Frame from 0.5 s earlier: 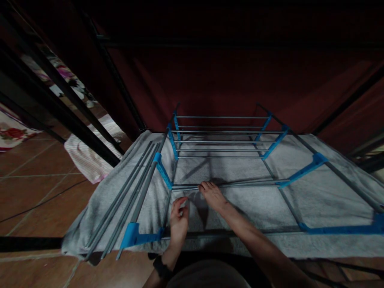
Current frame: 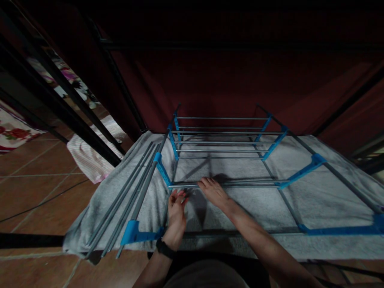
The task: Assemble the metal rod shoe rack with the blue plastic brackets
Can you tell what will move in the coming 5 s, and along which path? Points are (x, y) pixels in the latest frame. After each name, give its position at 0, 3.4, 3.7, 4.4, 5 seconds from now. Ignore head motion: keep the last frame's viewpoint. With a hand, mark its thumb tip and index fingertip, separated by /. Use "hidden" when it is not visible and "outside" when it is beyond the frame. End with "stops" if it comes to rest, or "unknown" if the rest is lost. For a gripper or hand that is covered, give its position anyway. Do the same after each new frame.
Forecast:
right hand: (204, 188)/(198, 187) (172, 183)/(170, 184) (176, 185)/(173, 183) (179, 184)/(174, 183) (178, 184)/(176, 186)

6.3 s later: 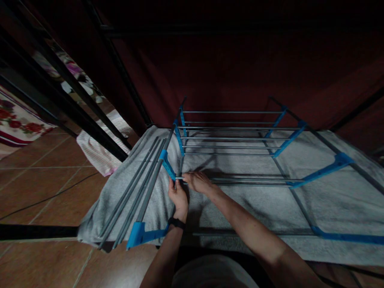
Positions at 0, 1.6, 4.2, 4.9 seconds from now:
right hand: (184, 180)/(184, 182) (188, 181)/(188, 178) (213, 184)/(207, 175) (212, 183)/(207, 176)

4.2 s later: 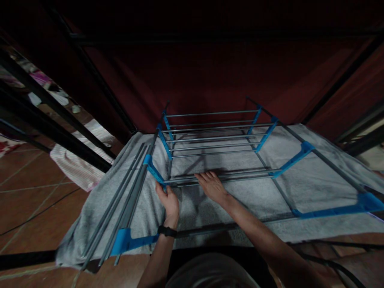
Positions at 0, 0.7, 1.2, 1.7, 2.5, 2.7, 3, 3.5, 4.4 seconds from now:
right hand: (202, 183)/(195, 176) (201, 183)/(195, 177) (202, 181)/(200, 178) (195, 181)/(194, 179) (167, 185)/(167, 184) (167, 185)/(167, 184) (167, 186)/(168, 184) (188, 190)/(179, 185) (212, 205)/(203, 204)

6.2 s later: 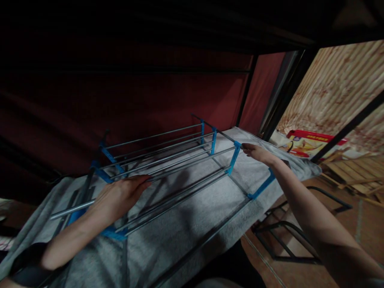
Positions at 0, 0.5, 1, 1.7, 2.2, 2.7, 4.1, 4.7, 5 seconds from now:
gray metal rod: (165, 170) (170, 175) (170, 175) (171, 175) (172, 174) (174, 174) (186, 173) stops
left hand: (148, 183)/(149, 180) (154, 185)/(157, 182) (153, 185)/(156, 181) (155, 184)/(156, 183) (157, 184)/(157, 184) (159, 184)/(159, 184) unknown
right hand: (243, 151)/(238, 147) (241, 152)/(237, 149) (242, 152)/(236, 149) (241, 152)/(236, 148) (242, 154)/(236, 148) (239, 153)/(237, 147) (190, 176)/(181, 175) stops

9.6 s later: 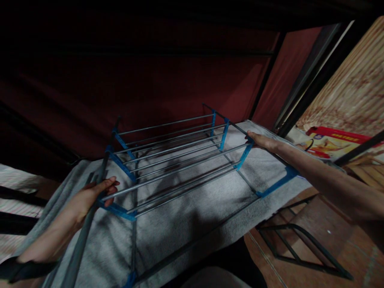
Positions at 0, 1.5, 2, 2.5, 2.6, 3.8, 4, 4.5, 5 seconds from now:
gray metal rod: hidden hidden hidden hidden hidden (63, 254) (63, 254) (63, 254) (62, 263)
right hand: (246, 132)/(244, 139) (248, 134)/(245, 139) (246, 134)/(246, 138) (223, 162)/(218, 153) (210, 171)/(201, 163) (186, 211)/(174, 206) (194, 215)/(185, 210) (196, 220)/(187, 216) (197, 220)/(189, 217)

